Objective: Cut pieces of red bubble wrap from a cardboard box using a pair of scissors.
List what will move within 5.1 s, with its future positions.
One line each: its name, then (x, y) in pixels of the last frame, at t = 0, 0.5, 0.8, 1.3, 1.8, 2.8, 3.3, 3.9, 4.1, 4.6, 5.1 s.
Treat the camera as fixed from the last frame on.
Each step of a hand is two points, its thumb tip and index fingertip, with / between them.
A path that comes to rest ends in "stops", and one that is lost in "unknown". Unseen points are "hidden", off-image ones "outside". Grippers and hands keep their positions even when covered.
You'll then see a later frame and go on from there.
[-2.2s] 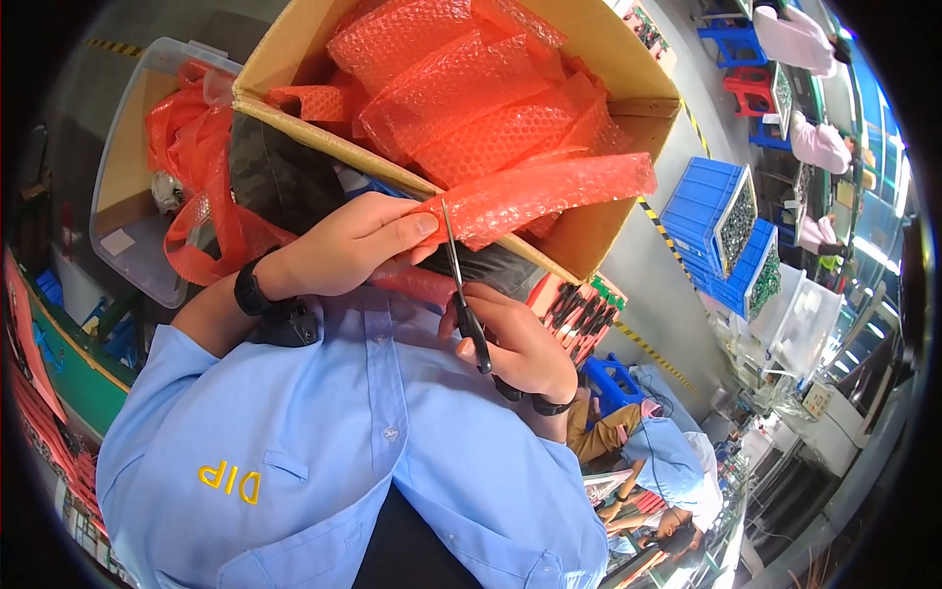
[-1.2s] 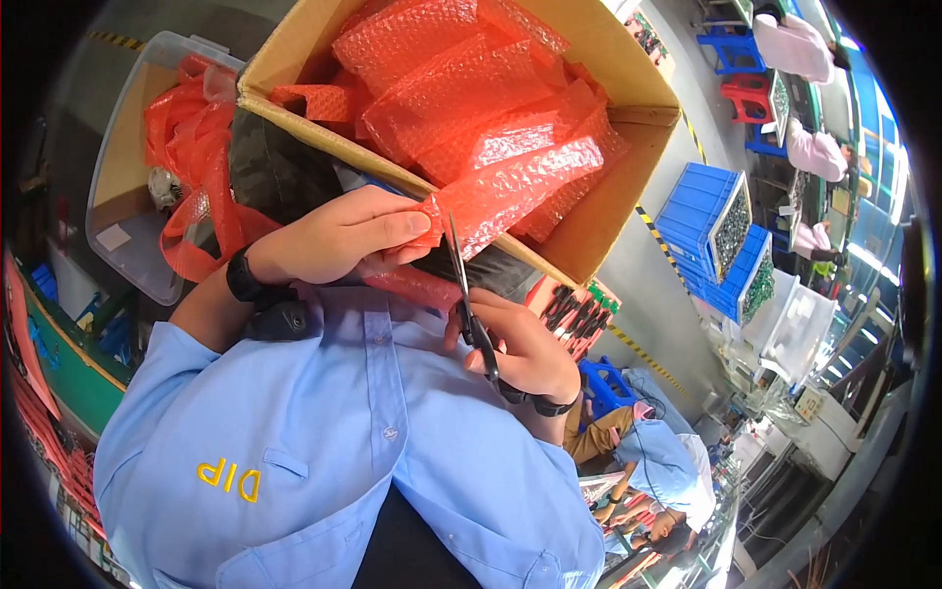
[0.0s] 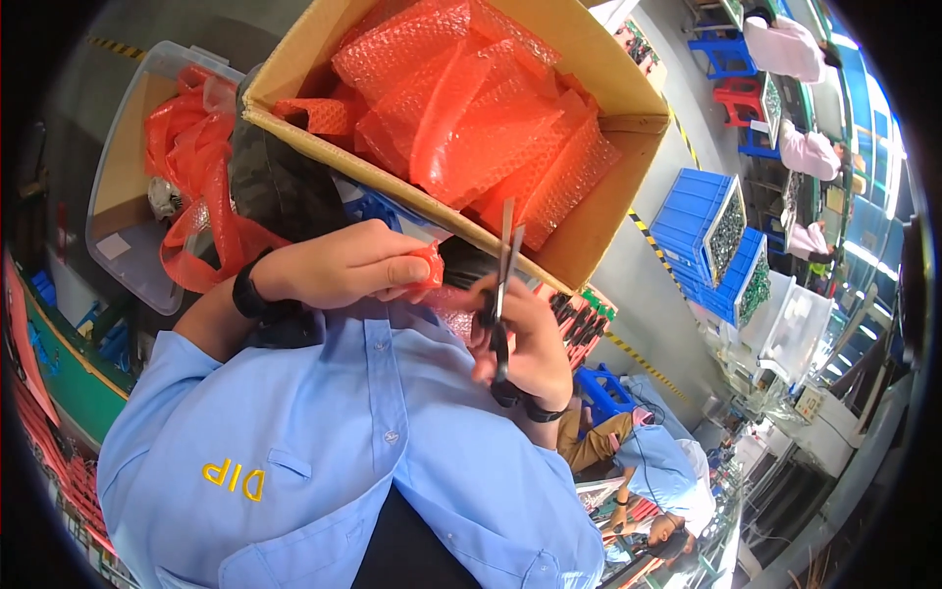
black-handled scissors: (499, 294) (466, 306) (519, 371) (733, 372) (684, 250) (474, 317) (457, 315) (455, 318) (452, 309) (456, 304) (459, 279)
long red bubble wrap strip: (424, 271) (423, 289) (421, 317) (424, 315) (452, 263) (424, 224) (426, 234) (426, 241) (427, 246) (425, 261) (426, 290)
left hand: (433, 269)/(411, 295) (445, 321)/(439, 288) (427, 356)/(437, 306) (400, 335)/(414, 341) (423, 280)/(412, 302) (424, 228)/(412, 254) (430, 237)/(413, 262) (430, 236)/(409, 266) (437, 249)/(407, 274) (436, 260)/(410, 282) (434, 320)/(460, 238)
right hand: (456, 375)/(455, 314) (433, 306)/(452, 278) (440, 345)/(459, 323) (641, 329)/(650, 318) (619, 231)/(626, 216) (462, 359)/(487, 342) (447, 357)/(465, 343) (448, 358)/(460, 343) (444, 354)/(457, 344) (445, 347)/(456, 336) (428, 322)/(438, 296)

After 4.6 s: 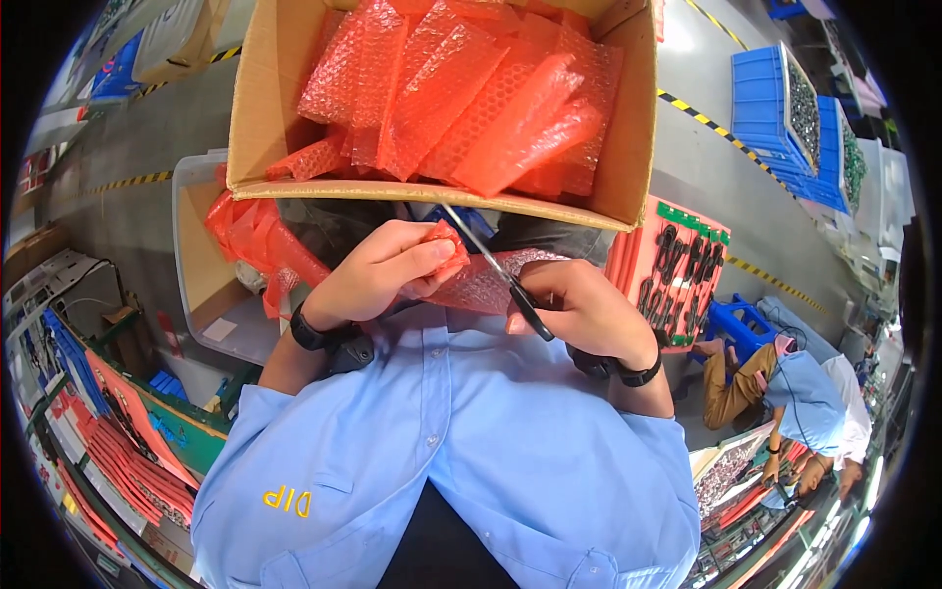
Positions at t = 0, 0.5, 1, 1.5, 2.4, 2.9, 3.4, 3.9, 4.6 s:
black-handled scissors: (509, 284) (497, 258) (556, 264) (778, 200) (728, 128) (790, 141) (802, 154) (811, 118) (694, 76)
long red bubble wrap strip: (445, 253) (462, 281) (464, 310) (479, 294) (480, 263) (418, 230) (442, 233) (565, 304) (493, 238)
left hand: (451, 248)/(440, 279) (479, 310)/(478, 216) (474, 336)/(498, 247) (450, 320)/(474, 322) (450, 295)/(485, 265) (198, 262)/(210, 231) (154, 291)/(147, 289) (565, 380)/(590, 318) (477, 262)/(483, 289)
right hand: (507, 333)/(523, 318) (476, 313)/(482, 283) (500, 328)/(503, 298) (687, 254)/(683, 231) (686, 143)/(683, 131) (765, 146)/(744, 119) (766, 158)/(748, 140) (722, 202)/(699, 171) (632, 116)/(631, 101)

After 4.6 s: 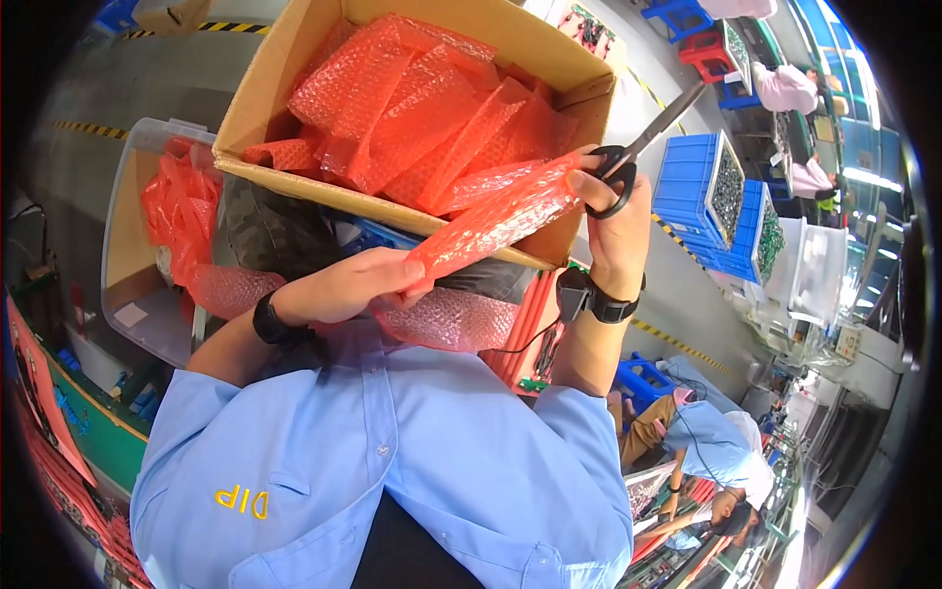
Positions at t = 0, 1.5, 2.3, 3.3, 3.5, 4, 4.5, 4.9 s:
black-handled scissors: (630, 153) (487, 308) (486, 314) (534, 181) (489, 229) (426, 289) (661, 300) (649, 236)
long red bubble wrap strip: (442, 256) hidden (436, 260) (418, 268) (413, 273) (411, 307) (427, 313) (430, 295)
right hand: (573, 177)/(575, 166) (475, 350)/(497, 336) (489, 352)/(496, 345) (560, 264)/(518, 260) (460, 282)/(470, 247) (435, 321)/(444, 290) (570, 313)/(586, 300) (589, 260)/(597, 252)

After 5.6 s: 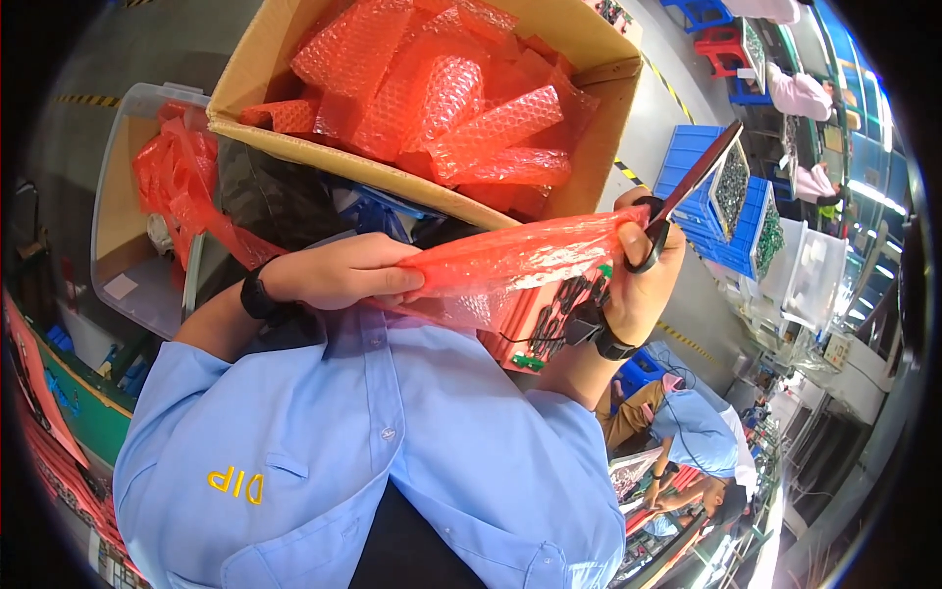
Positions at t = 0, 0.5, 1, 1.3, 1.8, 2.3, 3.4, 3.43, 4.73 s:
black-handled scissors: (667, 208) (521, 325) (472, 285) stops
long red bubble wrap strip: (445, 269) (416, 219) (425, 221) (422, 217) (414, 204) (416, 205) (419, 218) stops
left hand: (425, 279)/(402, 300) (420, 219)/(403, 251) (430, 226)/(411, 253) (424, 225)/(403, 251) (418, 209)/(402, 239) (418, 205)/(403, 236) (423, 222)/(392, 250) stops
right hand: (624, 229)/(621, 234) (503, 353)/(519, 315) (461, 335)/(477, 317) (463, 330)/(485, 317) (466, 341)/(477, 323) (468, 332)/(481, 318) (465, 334)/(476, 325) (465, 334)/(476, 324) (465, 340)/(468, 325)

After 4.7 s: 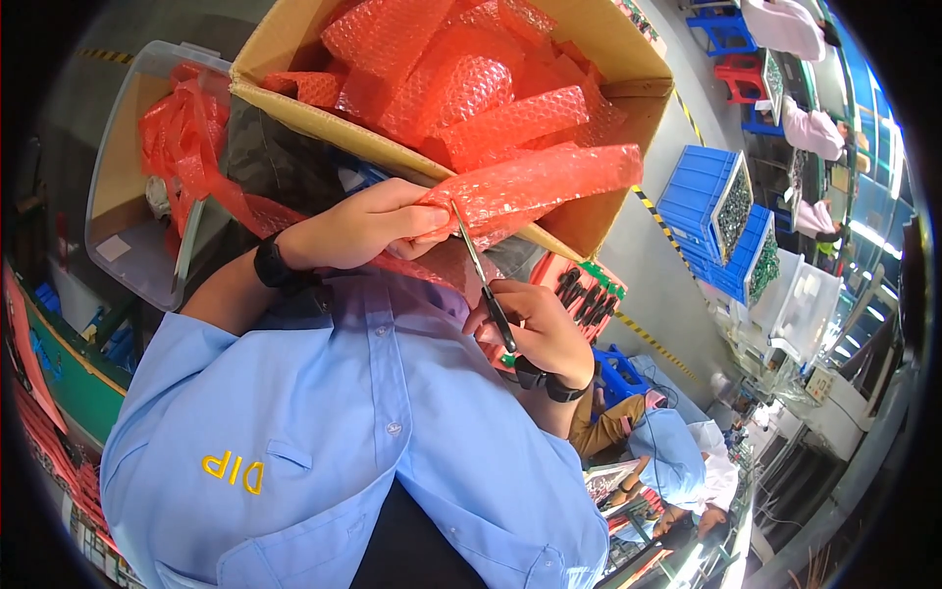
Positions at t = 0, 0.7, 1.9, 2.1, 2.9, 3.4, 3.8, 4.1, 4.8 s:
black-handled scissors: (484, 286) (483, 285) (427, 271) (440, 261) (711, 314) (633, 214) (510, 314) (485, 282) (493, 265)
long red bubble wrap strip: (439, 211) (442, 230) (430, 255) (425, 257) (434, 301) (421, 276) (445, 214) (467, 209) (467, 202)
left hand: (445, 218)/(410, 242) (450, 234)/(410, 259) (427, 280)/(437, 251) (418, 280)/(432, 248) (406, 324)/(403, 326) (409, 274)/(386, 292) (449, 210)/(421, 240) (470, 214)/(439, 240) (475, 209)/(447, 234)
right hand: (472, 338)/(474, 324) (469, 338)/(471, 317) (422, 282)/(449, 265) (429, 280)/(446, 256) (639, 291)/(658, 274) (594, 233)/(597, 228) (491, 344)/(521, 320) (464, 323)/(495, 307) (477, 306)/(509, 297)

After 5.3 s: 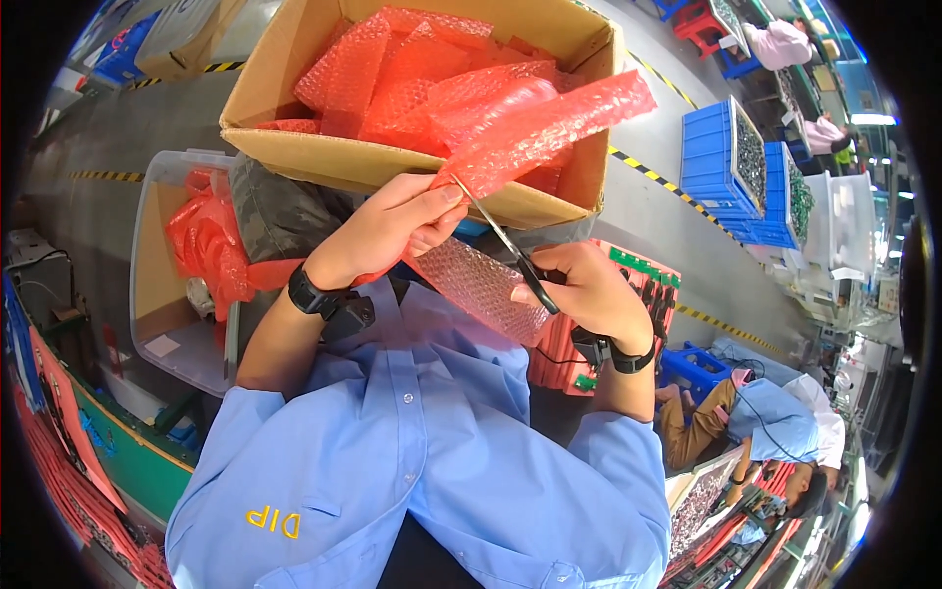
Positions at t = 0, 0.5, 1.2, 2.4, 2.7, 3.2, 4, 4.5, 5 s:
black-handled scissors: (518, 256) (518, 270) (575, 310) (389, 259) (531, 153) (682, 103) (665, 235) (489, 278) (478, 269)
long red bubble wrap strip: (447, 184) (453, 209) (419, 252) (405, 283) (406, 293) (423, 273) (403, 211) (431, 214) (426, 205)
left hand: (459, 188)/(442, 224) (462, 208)/(430, 242) (446, 277)/(431, 277) (453, 296)/(441, 198) (398, 349)/(390, 321) (394, 272)/(389, 305) (395, 212)/(405, 244) (431, 215)/(439, 240) (421, 208)/(430, 239)
right hand: (514, 295)/(543, 286) (509, 306)/(542, 294) (539, 335)/(553, 301) (431, 275)/(437, 258) (481, 249)/(511, 224) (602, 151)/(636, 138) (623, 258)/(630, 232) (481, 323)/(503, 290) (472, 313)/(496, 286)

